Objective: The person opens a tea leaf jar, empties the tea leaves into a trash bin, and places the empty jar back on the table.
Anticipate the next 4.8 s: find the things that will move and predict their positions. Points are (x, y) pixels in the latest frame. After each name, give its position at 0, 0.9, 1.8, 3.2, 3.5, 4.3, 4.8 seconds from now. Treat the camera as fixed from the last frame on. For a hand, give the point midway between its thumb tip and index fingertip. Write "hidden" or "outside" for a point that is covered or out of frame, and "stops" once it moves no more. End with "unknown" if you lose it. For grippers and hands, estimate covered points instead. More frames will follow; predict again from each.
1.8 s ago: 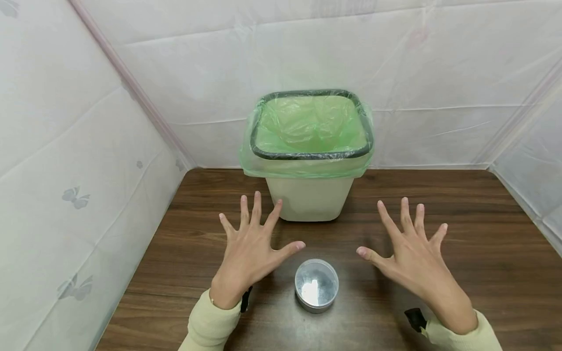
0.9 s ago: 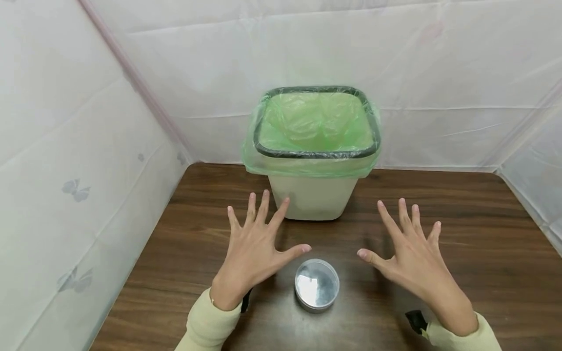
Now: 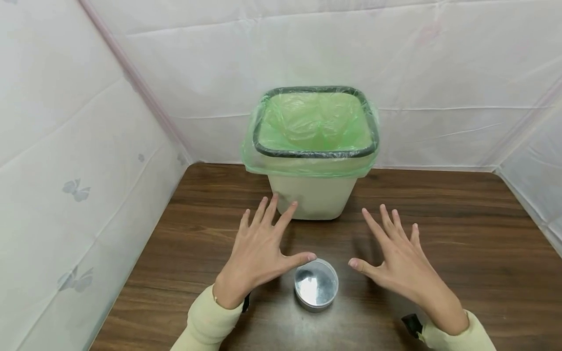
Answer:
left hand: (297, 228) (304, 236) (311, 245) (323, 261) (325, 265) (330, 277) (333, 284)

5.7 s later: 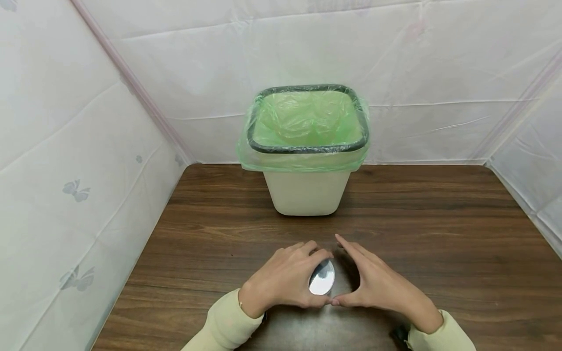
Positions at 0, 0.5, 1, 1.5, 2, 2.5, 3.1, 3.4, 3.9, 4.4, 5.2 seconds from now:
clear jar of tea leaves: (321, 285) (325, 276) (329, 271) (332, 270) (337, 269) (338, 271) (342, 273) (342, 275) (345, 287) (345, 278) (345, 266)
clear round jar lid: (320, 278) (321, 270) (323, 266) (325, 265) (327, 264) (327, 265) (329, 267) (330, 271) (333, 282) (336, 279) (330, 260)
left hand: (324, 280) (326, 272) (329, 267) (333, 267) (334, 266) (335, 266) (342, 267) (346, 271) (351, 286) (353, 285) (343, 256)
right hand: (326, 267) (326, 269) (323, 272) (320, 273) (319, 276) (323, 276) (326, 276) (326, 281) (328, 289) unknown

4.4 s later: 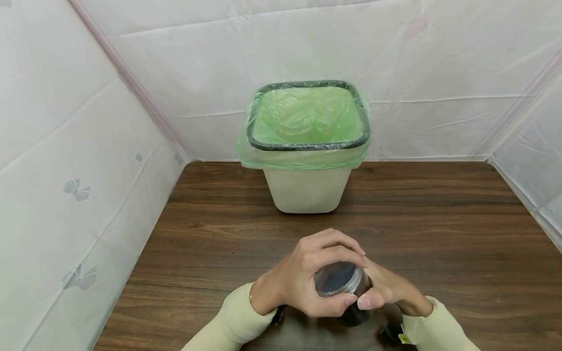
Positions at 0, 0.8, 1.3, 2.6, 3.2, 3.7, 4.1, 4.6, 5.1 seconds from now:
clear jar of tea leaves: (346, 278) (345, 265) (345, 261) (349, 265) (351, 274) (352, 272) (352, 268) (351, 261) (352, 256)
clear round jar lid: (337, 278) (331, 258) (331, 247) (334, 255) (339, 264) (339, 264) (337, 260) (337, 253) (337, 246)
left hand: (354, 284) (344, 255) (341, 241) (347, 255) (355, 270) (354, 267) (352, 259) (351, 248) (349, 241)

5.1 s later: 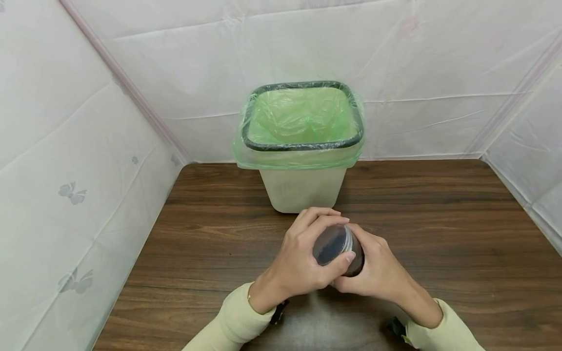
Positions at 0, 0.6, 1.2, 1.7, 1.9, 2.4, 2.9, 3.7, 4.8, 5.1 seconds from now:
clear jar of tea leaves: (348, 254) (348, 255) (347, 266) (348, 275) (349, 276) (348, 279) (348, 279) (348, 270) (345, 255) (345, 255)
clear round jar lid: (332, 244) (332, 245) (333, 257) (337, 267) (338, 270) (337, 273) (337, 272) (334, 264) (329, 247) (328, 246)
left hand: (344, 239) (346, 241) (349, 256) (353, 268) (354, 272) (355, 278) (354, 276) (349, 263) (341, 243) (340, 241)
right hand: (327, 253) (327, 254) (327, 269) (331, 278) (332, 278) (331, 279) (331, 279) (328, 278) (325, 255) (325, 254)

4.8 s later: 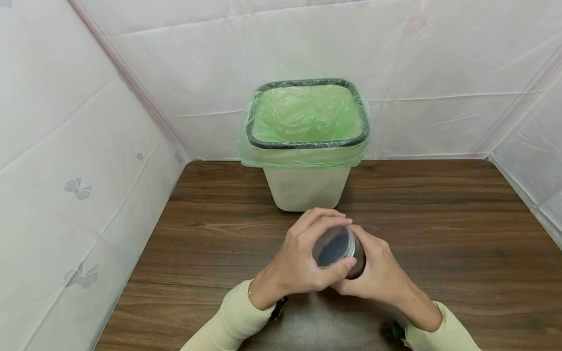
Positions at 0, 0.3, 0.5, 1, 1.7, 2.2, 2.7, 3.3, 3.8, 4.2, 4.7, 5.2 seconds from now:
clear jar of tea leaves: (349, 254) (349, 254) (349, 254) (349, 254) (350, 254) (351, 253) (351, 251) (351, 250) (353, 247) (354, 245) (355, 241) (356, 240)
clear round jar lid: (333, 246) (332, 245) (332, 245) (331, 244) (329, 243) (327, 242) (325, 241) (322, 241) (321, 241) (319, 241) (315, 240) (313, 242)
left hand: (345, 242) (345, 240) (345, 241) (345, 239) (342, 238) (340, 237) (338, 236) (333, 235) (332, 237) stops

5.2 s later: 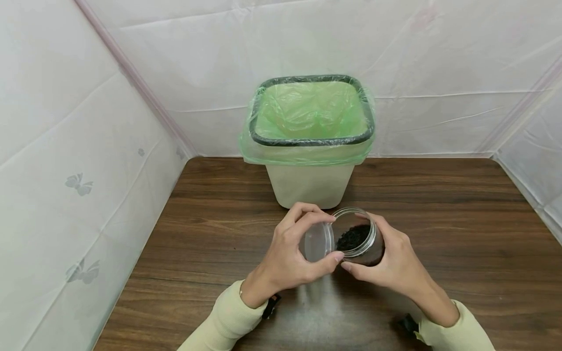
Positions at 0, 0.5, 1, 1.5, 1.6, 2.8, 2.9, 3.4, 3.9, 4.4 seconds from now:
clear round jar lid: (316, 241) (314, 241) (315, 241) (313, 243) (314, 243) (314, 251) (314, 252) (313, 254) (312, 258) (313, 261)
left hand: (332, 238) (328, 238) (324, 242) (321, 248) (320, 248) (311, 257) (311, 258) (310, 261) (307, 266) (306, 267)

